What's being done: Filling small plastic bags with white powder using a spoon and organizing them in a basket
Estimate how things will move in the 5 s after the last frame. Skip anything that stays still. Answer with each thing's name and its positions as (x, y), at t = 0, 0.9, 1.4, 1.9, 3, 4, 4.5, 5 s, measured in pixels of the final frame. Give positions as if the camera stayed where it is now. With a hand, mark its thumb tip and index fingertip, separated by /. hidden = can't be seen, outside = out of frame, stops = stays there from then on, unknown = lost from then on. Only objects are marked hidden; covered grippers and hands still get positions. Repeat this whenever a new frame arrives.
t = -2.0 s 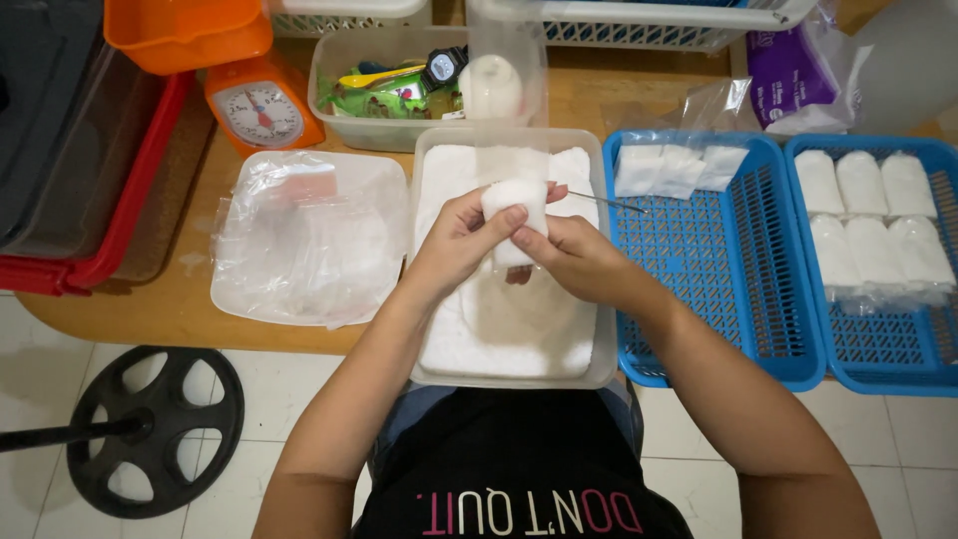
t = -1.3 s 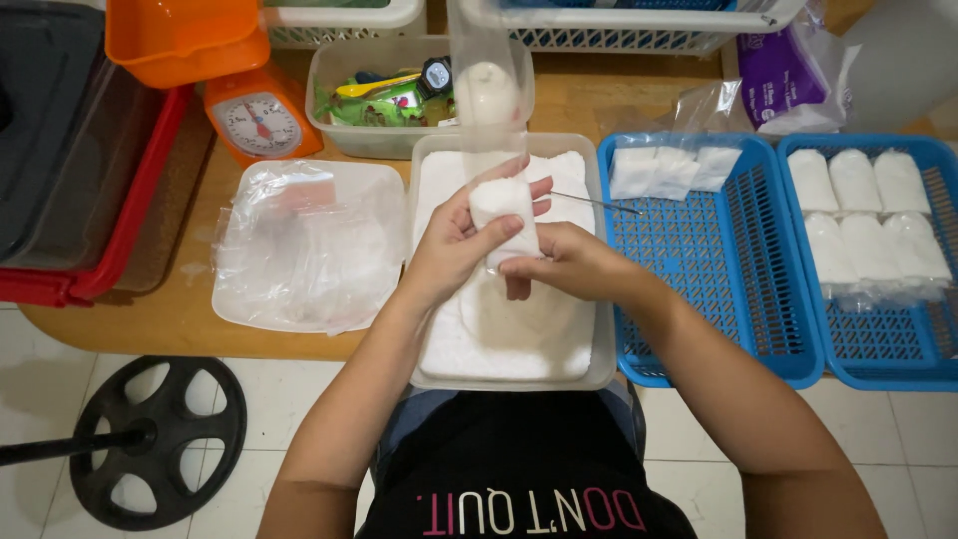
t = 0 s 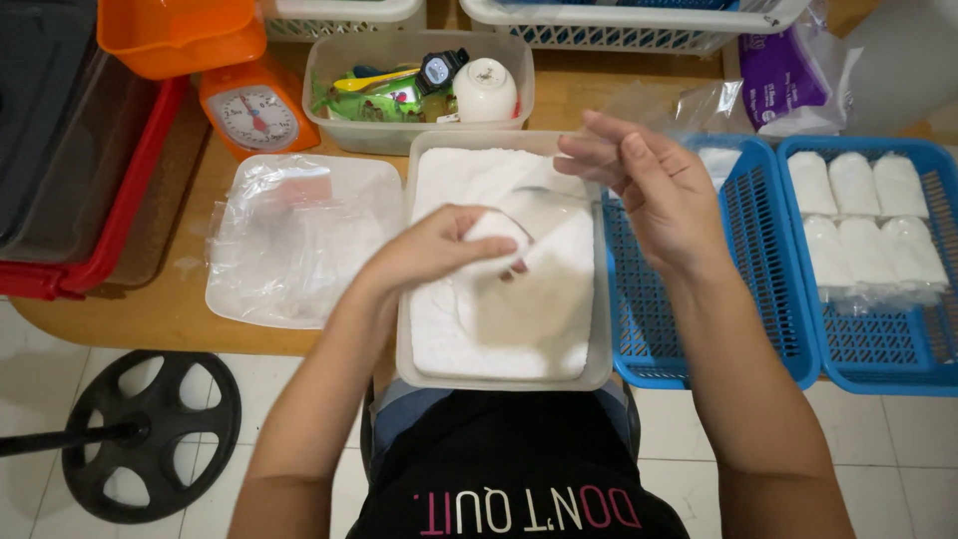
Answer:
clear plastic bag of white powder: (501, 235) (438, 213) (451, 206) (448, 206) (446, 199) (443, 191) (419, 201) (524, 212)
left hand: (520, 248)/(529, 238) (413, 227)/(403, 215) (422, 209)/(410, 196) (419, 203)/(410, 193) (416, 200)/(410, 183) (410, 192)/(391, 173) (443, 192)/(449, 177) (533, 197)/(550, 152)
right hand: (636, 139)/(592, 111) (530, 221)/(534, 217) (532, 218)/(535, 219) (532, 219)/(533, 216) (533, 223)/(540, 220) (526, 216)/(534, 210) (517, 221)/(522, 185) (495, 248)/(504, 275)

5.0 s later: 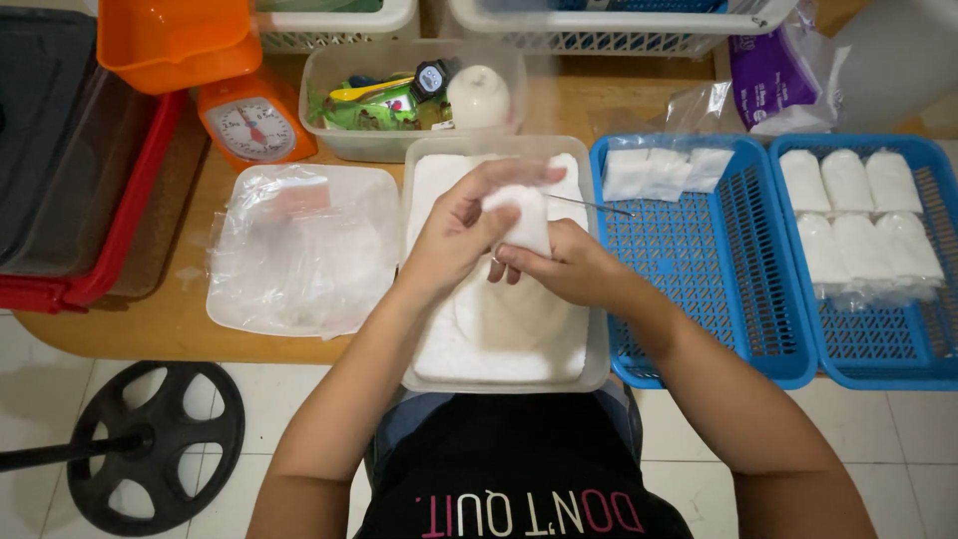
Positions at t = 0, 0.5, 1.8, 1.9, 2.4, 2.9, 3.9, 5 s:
clear plastic bag of white powder: (518, 217) (513, 220) (499, 222) (500, 221) (502, 222) (505, 251) (423, 217) (448, 204)
left hand: (525, 202)/(541, 157) (543, 241)/(547, 204) (519, 203)/(537, 218) (520, 209)/(535, 211) (519, 229)/(523, 211) (521, 261)/(532, 251) (415, 229)/(409, 225) (420, 200)/(411, 191)
right hand: (491, 253)/(500, 280) (500, 256)/(507, 288) (503, 238)/(506, 278) (493, 269)/(503, 285) (516, 252)/(518, 240) (587, 159)/(556, 151) (528, 222)/(521, 170) (536, 217)/(541, 213)

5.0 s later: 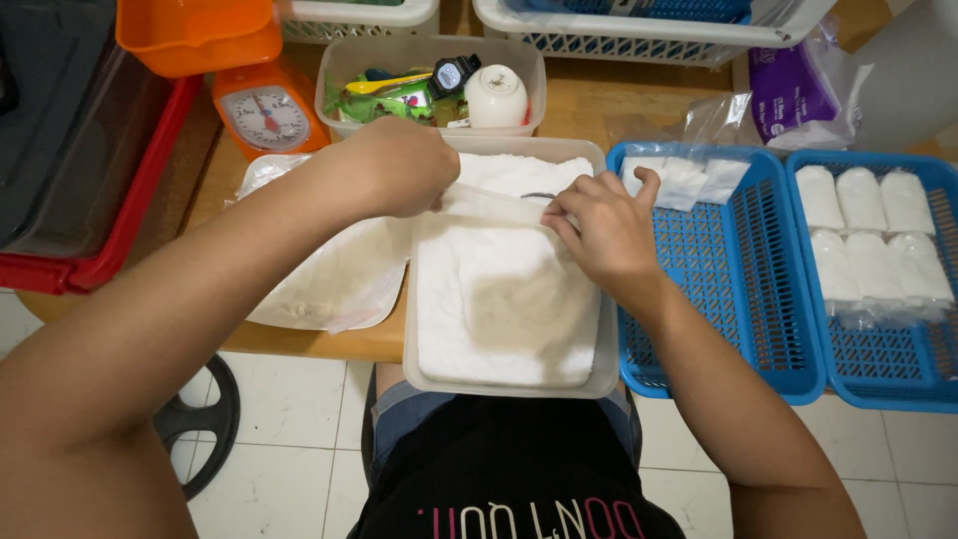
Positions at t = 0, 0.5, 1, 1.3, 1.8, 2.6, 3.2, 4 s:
clear plastic bag of white powder: (463, 202) (464, 196) (463, 196) (463, 193) (465, 190) (465, 190) (450, 186) (525, 217)
left hand: (435, 197)/(426, 188) (432, 191)/(423, 178) (433, 188)/(424, 178) (430, 191)/(419, 176) (425, 180)/(419, 168) (429, 186)/(419, 170) (395, 188)/(383, 193) (547, 201)/(565, 184)
right hand: (550, 220)/(555, 216) (546, 222)/(551, 220) (545, 222)/(549, 217) (542, 217)/(550, 218) (541, 214)/(551, 215) (539, 216)/(549, 216) (539, 209)/(549, 209) (509, 274)/(505, 238)

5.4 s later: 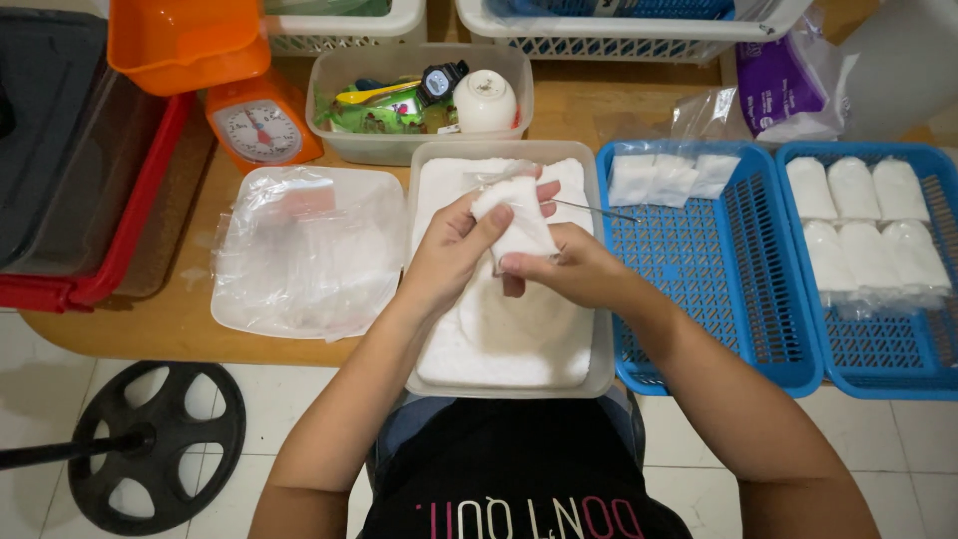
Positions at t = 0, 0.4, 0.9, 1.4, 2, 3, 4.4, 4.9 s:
clear plastic bag of white powder: (516, 219) (518, 220) (519, 214) (513, 215) (504, 215) (497, 245) (446, 206) (451, 200)
left hand: (515, 198)/(538, 187) (528, 232)/(528, 164) (537, 242)/(536, 175) (535, 240)/(532, 171) (522, 213)/(533, 175) (514, 260)/(515, 249) (415, 208)/(405, 199) (411, 193)/(400, 187)
right hand: (497, 267)/(511, 286) (499, 278)/(504, 284) (508, 262)/(518, 282) (508, 262)/(521, 279) (513, 241)/(520, 278) (619, 158)/(577, 125) (546, 220)/(547, 216) (545, 217)/(549, 211)

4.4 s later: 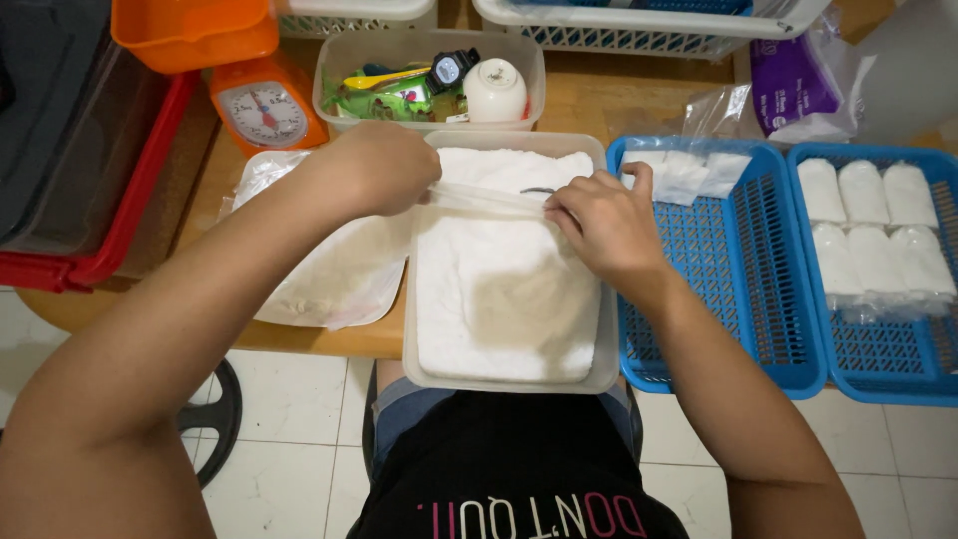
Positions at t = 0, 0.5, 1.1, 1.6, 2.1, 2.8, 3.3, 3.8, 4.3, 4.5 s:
clear plastic bag of white powder: (454, 196) (459, 190) (467, 184) (469, 182) (477, 177) (464, 173) (454, 165) (434, 176) (549, 212) (536, 225)
left hand: (422, 197)/(411, 187) (419, 182)/(408, 176) (406, 158)/(414, 175) (400, 152)/(408, 174) (410, 151)/(422, 168) (391, 148)/(400, 167) (380, 140)/(387, 158) (460, 164)/(474, 147) (564, 197)/(587, 178) (539, 179)/(578, 172)
right hand: (554, 213)/(556, 210) (554, 210)/(558, 205) (551, 205)/(557, 206) (548, 209)/(556, 207) (548, 207)/(555, 208) (548, 204)/(554, 202) (551, 194)/(557, 192) (556, 185)/(580, 127) (515, 245)/(523, 277) (513, 254)/(515, 285)

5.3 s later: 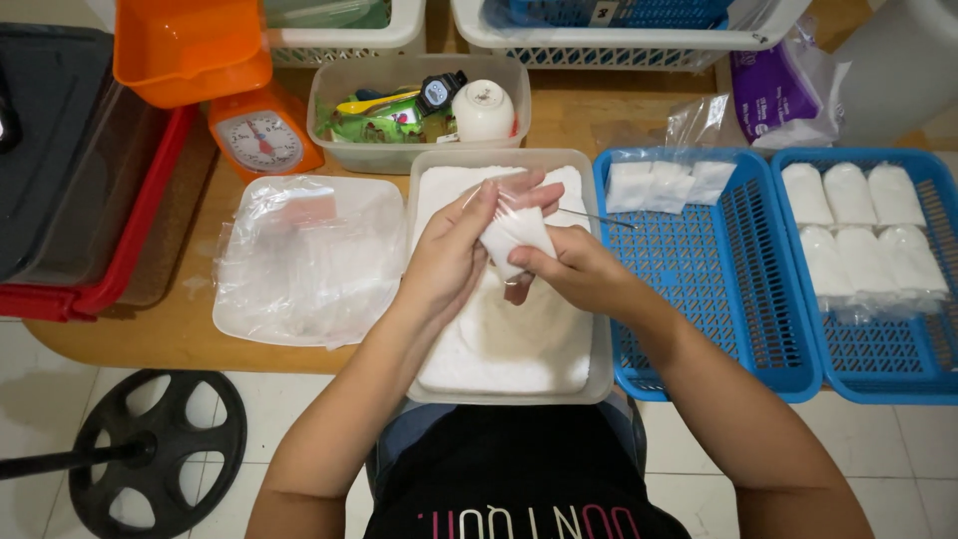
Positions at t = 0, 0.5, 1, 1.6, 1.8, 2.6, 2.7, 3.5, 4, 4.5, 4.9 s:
clear plastic bag of white powder: (518, 238) (515, 245) (518, 241) (517, 236) (520, 236) (510, 251) (510, 251) (504, 228) (529, 275) (482, 241) (442, 222)
left hand: (493, 183)/(534, 174) (489, 184)/(538, 181) (488, 183)/(537, 178) (493, 185)/(530, 171) (499, 185)/(536, 175) (488, 196)/(533, 189) (488, 195)/(535, 188) (504, 209)/(520, 183) (544, 280)/(566, 261) (504, 248)/(510, 236) (430, 232)/(427, 225)
right hand: (504, 262)/(510, 282) (499, 282)/(508, 306) (498, 281)/(506, 308) (510, 253)/(505, 276) (510, 252)/(495, 258) (503, 261)/(498, 278) (502, 263)/(497, 277) (561, 209)/(518, 216) (583, 179)/(550, 160) (604, 177)/(585, 155) (534, 220)/(543, 185)

